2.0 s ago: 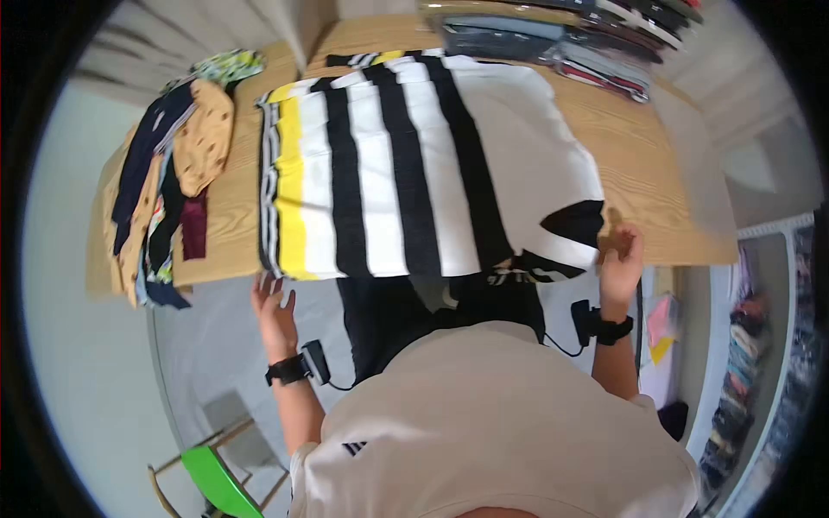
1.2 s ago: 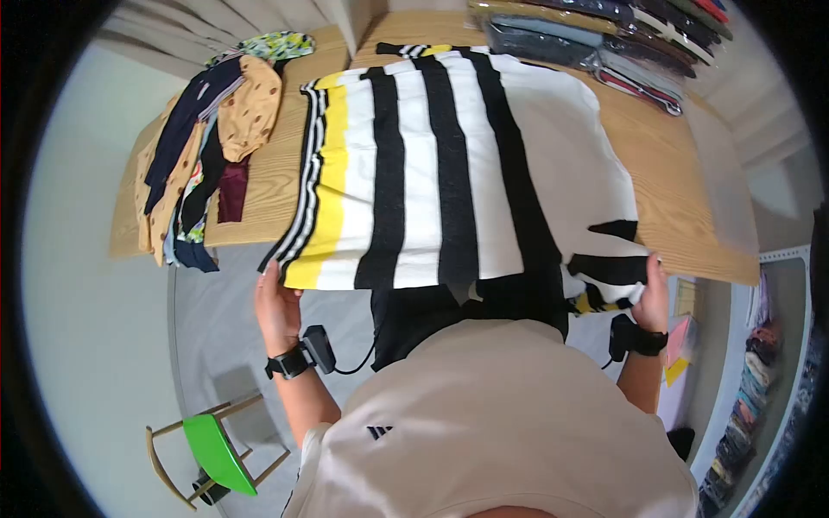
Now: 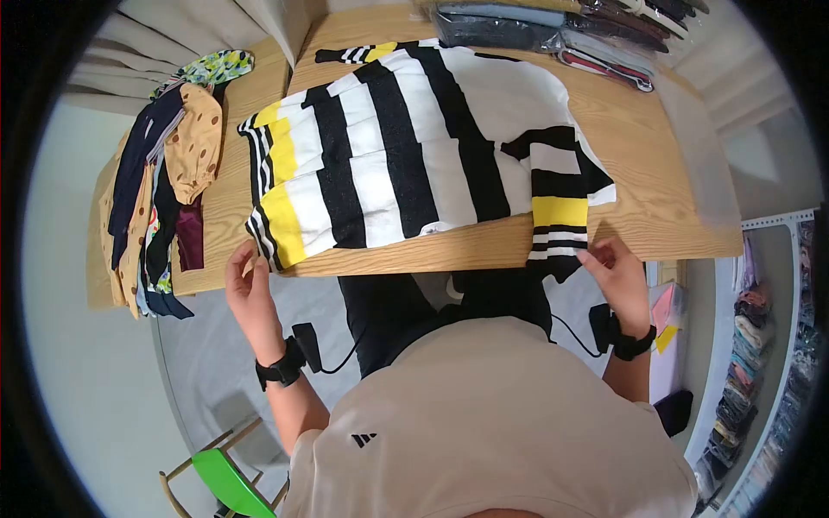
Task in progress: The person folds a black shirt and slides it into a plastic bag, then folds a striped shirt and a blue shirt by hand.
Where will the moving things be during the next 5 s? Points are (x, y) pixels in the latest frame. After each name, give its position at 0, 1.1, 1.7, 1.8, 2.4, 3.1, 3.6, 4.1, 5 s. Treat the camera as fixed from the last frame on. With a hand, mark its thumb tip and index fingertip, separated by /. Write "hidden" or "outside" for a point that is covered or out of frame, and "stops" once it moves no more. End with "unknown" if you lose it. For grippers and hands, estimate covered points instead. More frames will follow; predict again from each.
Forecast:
black, white and yellow striped shirt with floral front: (414, 155) (426, 148) (430, 158) (432, 157) (458, 164) (452, 172) (463, 164) (448, 159) (433, 166)
left hand: (260, 260)/(250, 241) (260, 258)/(260, 259) (204, 231)/(195, 217) (213, 185)/(206, 161) (522, 78)/(546, 76) (466, 32)/(459, 23) (379, 64)/(389, 49) (314, 216)/(328, 197) (312, 259)/(321, 245)
right hand: (587, 253)/(598, 253) (607, 185)/(606, 182) (624, 205)/(620, 209) (627, 208)/(622, 210) (633, 213)/(623, 215) (631, 215)/(625, 216) (622, 225)/(629, 222) stops

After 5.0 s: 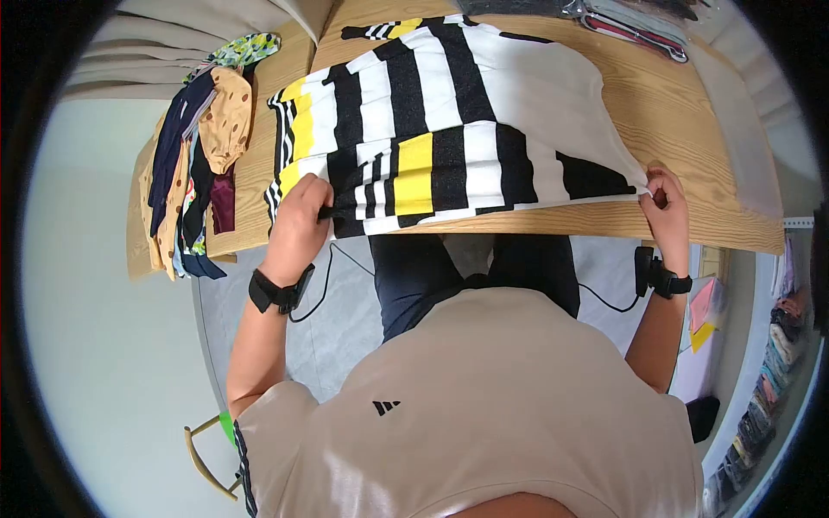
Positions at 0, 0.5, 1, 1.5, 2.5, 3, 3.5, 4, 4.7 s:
black, white and yellow striped shirt with floral front: (447, 129) (441, 130) (430, 128) (430, 128) (429, 130) (416, 131) (424, 147) (439, 144) (458, 136)
left hand: (320, 216)/(326, 203) (316, 221)/(327, 200) (321, 214)/(320, 176) (236, 112)/(238, 97) (267, 71)/(265, 67) (250, 109)/(245, 100) (254, 159)/(253, 145) (292, 154)/(301, 117) (564, 164)/(574, 135)
right hand: (646, 195)/(652, 191) (646, 198)/(648, 171) (582, 209)/(582, 167) (465, 7)/(471, 4) outside outside (607, 78)/(599, 66) (565, 138)/(557, 130) (596, 76)/(587, 58)

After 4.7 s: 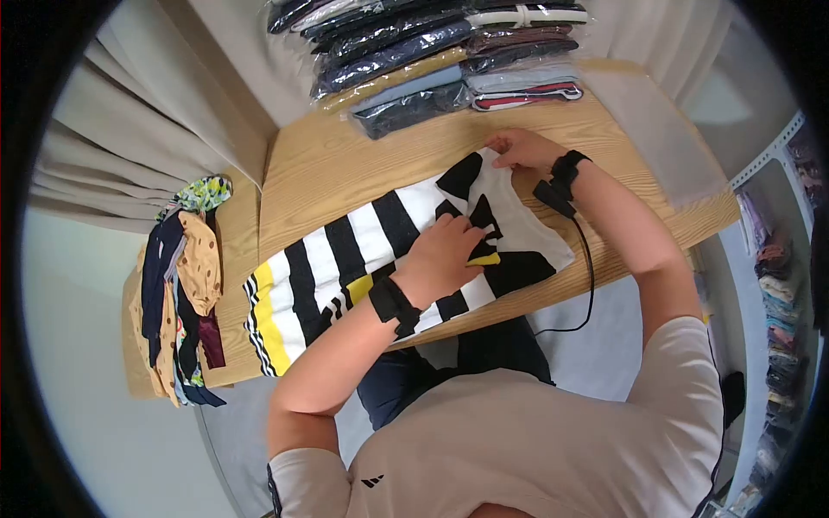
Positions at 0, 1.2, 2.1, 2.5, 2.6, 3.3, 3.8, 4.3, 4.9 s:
black, white and yellow striped shirt with floral front: (395, 256) (413, 261) (413, 266) (413, 261) (413, 261) (421, 267) (411, 259) (405, 255) (405, 262)
left hand: (477, 267)/(479, 238) (423, 305)/(415, 270) (369, 271)/(359, 278) (432, 314)/(424, 306) (446, 319)/(437, 309) (307, 230)/(305, 230) (294, 242)/(293, 242) (287, 239)/(288, 237) (298, 250)/(294, 253)
right hand: (496, 164)/(486, 147) (498, 170)/(485, 158) (503, 170)/(496, 163) (510, 173)/(493, 158) (511, 173)/(494, 163) (513, 159)/(507, 158) (501, 160)/(510, 161) stops

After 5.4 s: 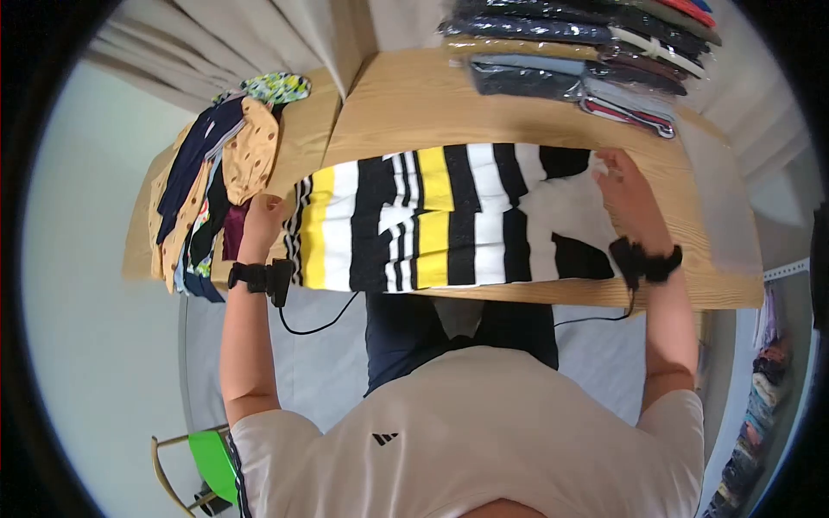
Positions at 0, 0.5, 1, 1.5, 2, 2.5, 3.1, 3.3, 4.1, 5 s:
black, white and yellow striped shirt with floral front: (447, 216) (466, 219) (489, 221) (491, 220) (508, 214) (569, 222) (556, 219) (558, 219) (574, 212) (568, 216)
left hand: (284, 199)/(279, 199) (338, 224)/(314, 208) (364, 216)/(345, 211) (348, 200)/(364, 211) (358, 166)/(378, 163) (512, 142)/(509, 146) (458, 195)/(450, 194) (476, 179)/(473, 187) (587, 132)/(591, 150) (571, 267)/(579, 226)
right hand: (591, 178)/(596, 158) (513, 271)/(510, 235) (465, 280)/(463, 240) (463, 287)/(462, 248) (470, 289)/(473, 248) (572, 220)/(554, 220) (513, 288)/(533, 239) (499, 301)/(525, 244) (551, 280)/(552, 257) (614, 278)/(620, 260)

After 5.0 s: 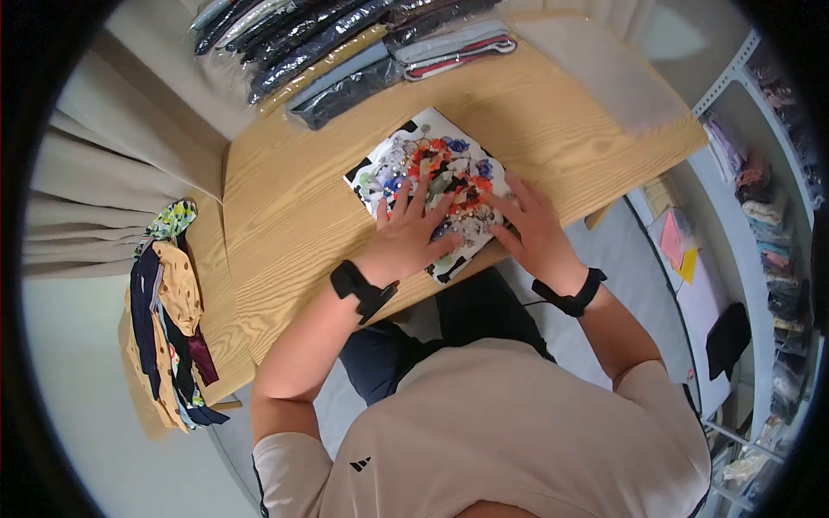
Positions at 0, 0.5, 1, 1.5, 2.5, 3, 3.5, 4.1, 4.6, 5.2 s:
black, white and yellow striped shirt with floral front: (434, 192) (443, 192) (434, 190) (434, 190) (434, 190) (434, 190) (434, 190) (434, 192) (444, 207) (466, 243)
clear plastic bag: (602, 71) (602, 71) (601, 56) (601, 59) (351, 91) (251, 247) (271, 267) (280, 262) (287, 261) (291, 270)
left hand: (455, 239)/(446, 195) (434, 216)/(422, 168) unknown
right hand: (499, 225)/(496, 203) (528, 177)/(528, 163) (609, 95)/(607, 92) (612, 91)/(616, 95) (302, 152)/(295, 159) (239, 309)/(245, 313) (304, 195)/(301, 191) (429, 159)/(441, 163) (463, 177)/(452, 180) (517, 255)/(509, 246)

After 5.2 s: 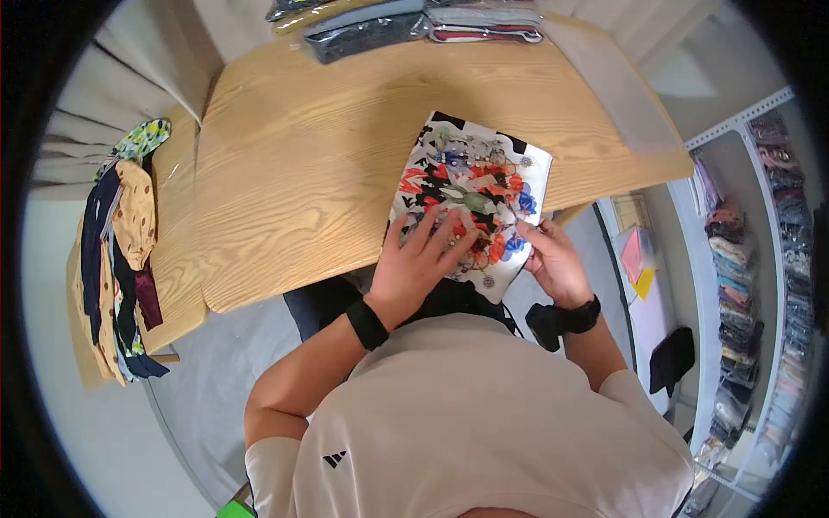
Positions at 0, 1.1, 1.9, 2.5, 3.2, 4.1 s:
black, white and yellow striped shirt with floral front: (469, 203) (468, 229) (489, 202) (369, 241) (323, 194) (270, 174)
clear plastic bag: (278, 194) (281, 195) (268, 199) (257, 205) (253, 192) (227, 171)
left hand: (439, 262)/(472, 235) (285, 293)/(271, 257) (287, 292)/(263, 250) (266, 262)/(260, 203) (260, 266)/(263, 219) (289, 290)/(264, 269)
right hand: (525, 222)/(514, 213) (519, 252)/(489, 228) (549, 226)/(507, 184) (442, 234)/(389, 218) (350, 188)/(326, 183) (281, 208)/(269, 193)

